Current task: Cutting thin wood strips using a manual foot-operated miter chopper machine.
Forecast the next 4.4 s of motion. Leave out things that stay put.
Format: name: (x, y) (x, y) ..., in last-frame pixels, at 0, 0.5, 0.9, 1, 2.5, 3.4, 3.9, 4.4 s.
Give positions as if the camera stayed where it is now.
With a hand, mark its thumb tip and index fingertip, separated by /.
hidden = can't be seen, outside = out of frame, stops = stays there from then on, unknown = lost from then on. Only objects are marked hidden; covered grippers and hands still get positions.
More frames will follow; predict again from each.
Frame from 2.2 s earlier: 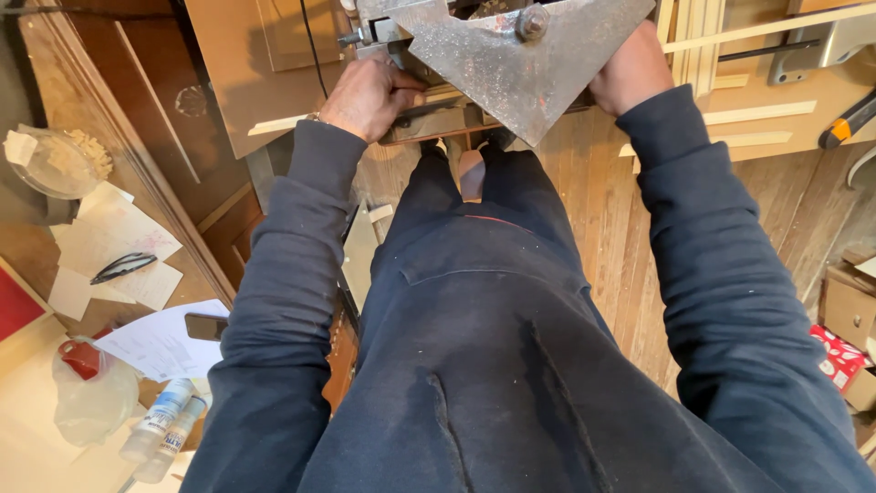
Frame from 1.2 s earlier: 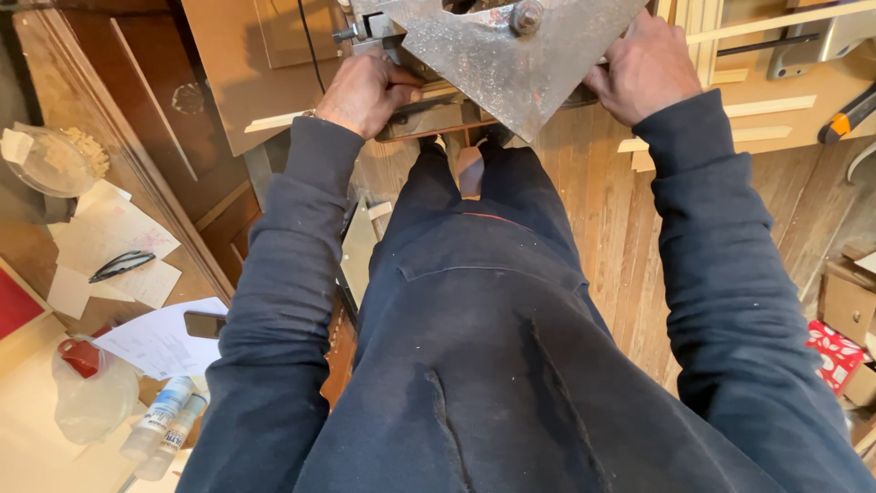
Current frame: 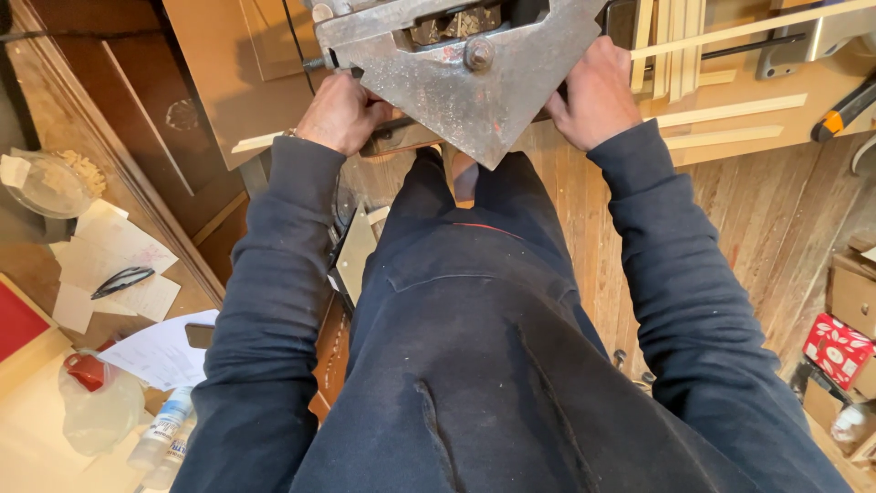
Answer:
bunch of thin pale wood strips: (397, 114) (395, 111) (384, 100) (380, 112) (389, 104) stops
right hand: (542, 92)/(548, 64) (519, 92)/(526, 62) (532, 86)/(543, 70) (531, 80)/(537, 59) (518, 88)/(527, 53) (513, 92)/(529, 40) (515, 94)/(534, 55) (509, 92)/(537, 66)

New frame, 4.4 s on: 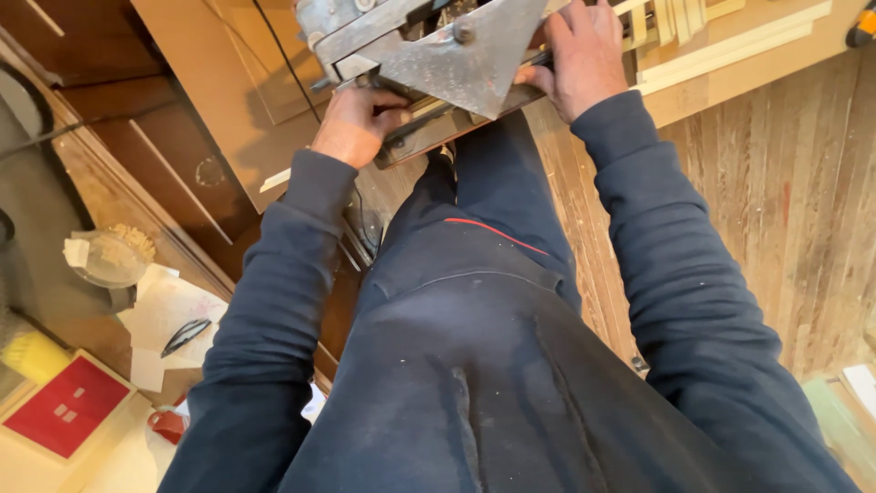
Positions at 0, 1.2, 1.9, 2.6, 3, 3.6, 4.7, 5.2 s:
right hand: (524, 74)/(548, 42) (531, 74)/(541, 27) (540, 75)/(540, 41) (550, 70)/(537, 51) (543, 69)/(536, 46) (540, 72)/(537, 50) (546, 49)/(557, 41) unknown

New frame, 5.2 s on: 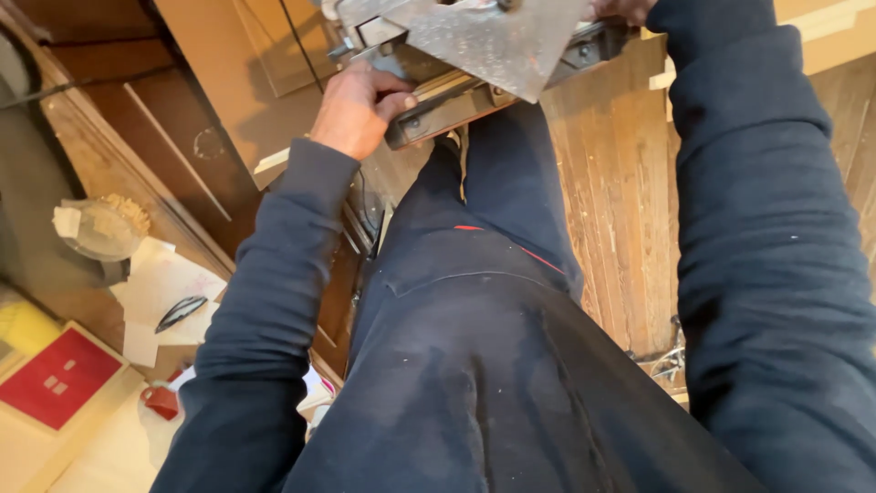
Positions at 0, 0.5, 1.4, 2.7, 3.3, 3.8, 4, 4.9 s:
bunch of thin pale wood strips: (422, 93) (415, 97) (415, 98) (414, 109) (377, 146) (433, 208) (475, 222) (542, 264)
left hand: (408, 99)/(404, 89) (403, 102)/(401, 94) (403, 101)/(403, 93) (401, 113)/(398, 100) (391, 138)/(392, 125) (399, 196)/(418, 179) (431, 218)/(455, 193) (604, 267)/(608, 249)

